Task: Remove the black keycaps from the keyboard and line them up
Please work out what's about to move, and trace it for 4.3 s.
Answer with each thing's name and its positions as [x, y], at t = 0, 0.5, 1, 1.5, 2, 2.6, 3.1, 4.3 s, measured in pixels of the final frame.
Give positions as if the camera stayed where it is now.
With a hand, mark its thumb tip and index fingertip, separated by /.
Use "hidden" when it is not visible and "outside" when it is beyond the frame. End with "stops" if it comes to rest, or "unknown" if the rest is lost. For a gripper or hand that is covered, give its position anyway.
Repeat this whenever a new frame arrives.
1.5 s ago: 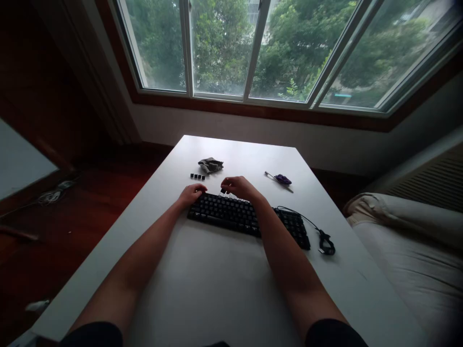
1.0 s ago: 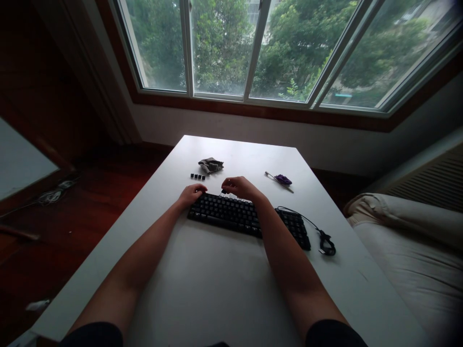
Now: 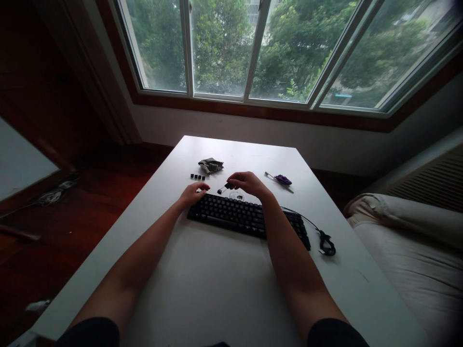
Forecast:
wire keycap puller with black handle: [228, 187] [223, 186] [225, 189] [230, 207] [218, 250] [219, 248] stops
black keycap: [219, 192] [216, 192] hidden hidden hidden [208, 178] stops
left hand: [205, 191]/[210, 189] [217, 192]/[220, 191] [216, 192]/[221, 195] [217, 193]/[220, 198] [206, 180]/[210, 176] [207, 180]/[211, 177] [200, 183]/[203, 181] [199, 193]/[204, 192]
right hand: [229, 182]/[227, 182] [224, 185]/[222, 183] [229, 186]/[225, 185] [235, 203]/[229, 202] [224, 244]/[220, 243] [226, 242]/[221, 242] [226, 240]/[221, 239] [226, 238]/[220, 238]

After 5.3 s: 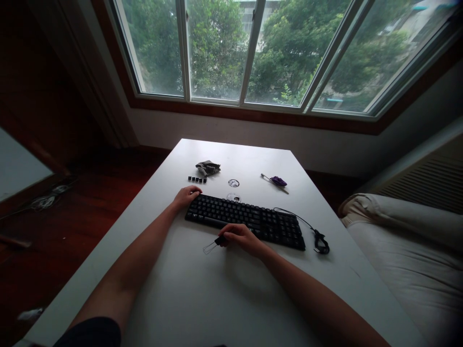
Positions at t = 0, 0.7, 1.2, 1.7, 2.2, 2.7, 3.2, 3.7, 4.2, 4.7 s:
black keyboard: [245, 219] [245, 215] [247, 212] [244, 211] [243, 209] stops
wire keycap puller with black handle: [217, 242] [218, 232] [221, 228] [225, 226] [225, 219] [241, 195] [227, 183] [222, 182] [222, 185] [226, 186]
left hand: [198, 193]/[202, 193] [205, 196]/[208, 191] [207, 201]/[210, 193] [204, 199]/[207, 191] [201, 196]/[204, 189] [216, 212]/[220, 195] [215, 217]/[222, 197] stops
right hand: [224, 235]/[219, 236] [225, 227]/[221, 227] [228, 224]/[224, 224] [232, 220]/[229, 221] [234, 218]/[229, 217] [248, 193]/[246, 193] [228, 179]/[227, 180] [221, 177]/[221, 178] [220, 182]/[220, 183] [226, 184]/[225, 185]

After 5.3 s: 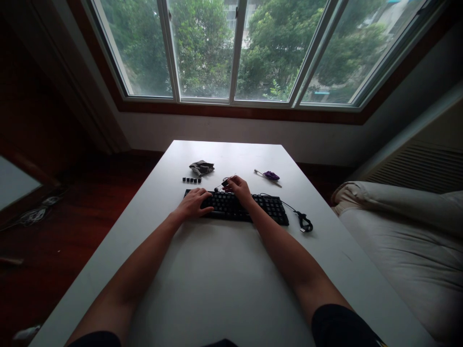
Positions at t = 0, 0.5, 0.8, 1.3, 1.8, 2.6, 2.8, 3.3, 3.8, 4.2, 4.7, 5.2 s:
wire keycap puller with black handle: [224, 184] [218, 189] [218, 190] [218, 192] [225, 186] [225, 185] [225, 185] [225, 184] [227, 181] [222, 182] [217, 183] [218, 185]
black keycap: [216, 190] [211, 193] [211, 194] [206, 188] [201, 183] stops
left hand: [213, 209]/[214, 197] [209, 195]/[212, 193] [211, 195]/[213, 197] [210, 195]/[212, 199] [204, 184]/[204, 181] [205, 183]/[208, 180] [205, 183]/[208, 180] [204, 183]/[208, 179] [217, 211]/[218, 192] [211, 218]/[217, 193] [211, 217]/[216, 192] [215, 213]/[217, 193]
right hand: [228, 180]/[229, 182] [221, 188]/[219, 186] [223, 187]/[220, 186] [225, 188]/[221, 186] [232, 182]/[228, 181] [232, 182]/[228, 181] [231, 182]/[228, 181] [231, 180]/[228, 180] [231, 177]/[230, 177] [223, 179]/[222, 177] [216, 180]/[216, 180] [217, 185]/[215, 184]

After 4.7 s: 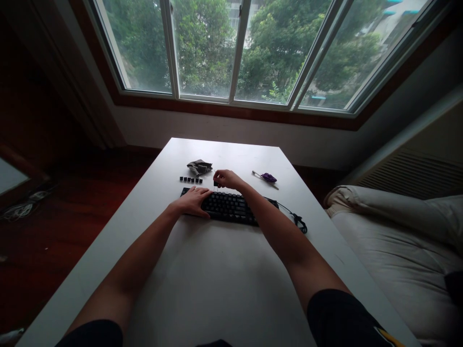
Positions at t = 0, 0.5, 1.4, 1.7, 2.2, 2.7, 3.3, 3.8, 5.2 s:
wire keycap puller with black handle: [216, 183] [217, 186] [225, 187] [225, 188] [224, 189] [227, 187] [227, 190] [227, 191] [223, 182]
black keycap: hidden hidden [217, 192] [216, 191] [218, 192] [217, 190] [206, 180] stops
left hand: [208, 217]/[214, 193] [212, 214]/[216, 193] [215, 209]/[215, 193] [215, 196]/[217, 189] [215, 195]/[220, 192] [216, 190]/[220, 190] [205, 182]/[207, 178] [206, 183]/[209, 181] [217, 209]/[218, 194]
right hand: [214, 180]/[214, 180] [216, 185]/[214, 185] [229, 184]/[228, 184] [229, 185]/[227, 184] [228, 188]/[226, 186] [233, 186]/[230, 184] [232, 188]/[229, 187] [231, 190]/[228, 189] [222, 178]/[223, 179]

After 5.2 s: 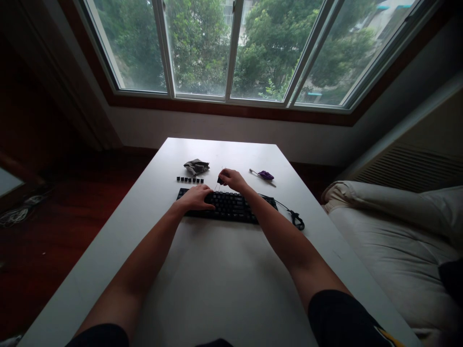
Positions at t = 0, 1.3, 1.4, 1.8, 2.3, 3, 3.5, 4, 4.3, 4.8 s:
black keycap: hidden hidden hidden [218, 191] [217, 190] [214, 186] [207, 180] stops
left hand: [214, 208]/[215, 194] [213, 215]/[216, 193] [213, 215]/[216, 194] [214, 212]/[216, 194] [216, 193]/[221, 189] [213, 189]/[218, 185] [207, 181]/[210, 179] stops
right hand: [219, 177]/[219, 178] [220, 185]/[217, 184] [222, 184]/[220, 183] [228, 182]/[227, 181] [228, 183]/[225, 181] [230, 183]/[227, 182] stops

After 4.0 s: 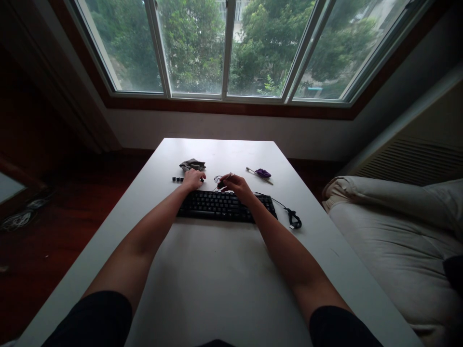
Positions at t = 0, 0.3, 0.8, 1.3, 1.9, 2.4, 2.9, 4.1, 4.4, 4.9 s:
black keyboard: [224, 205] [224, 205] [224, 205] [224, 205] [223, 206] [223, 206] [222, 206] [216, 210] stops
left hand: [202, 183]/[206, 179] [202, 182]/[205, 179] [203, 180]/[207, 178] [211, 191]/[212, 189] [214, 208]/[216, 193] [214, 208]/[215, 192] [213, 208]/[215, 192] [203, 211]/[209, 196] [212, 194]/[215, 188] [215, 192]/[218, 194]

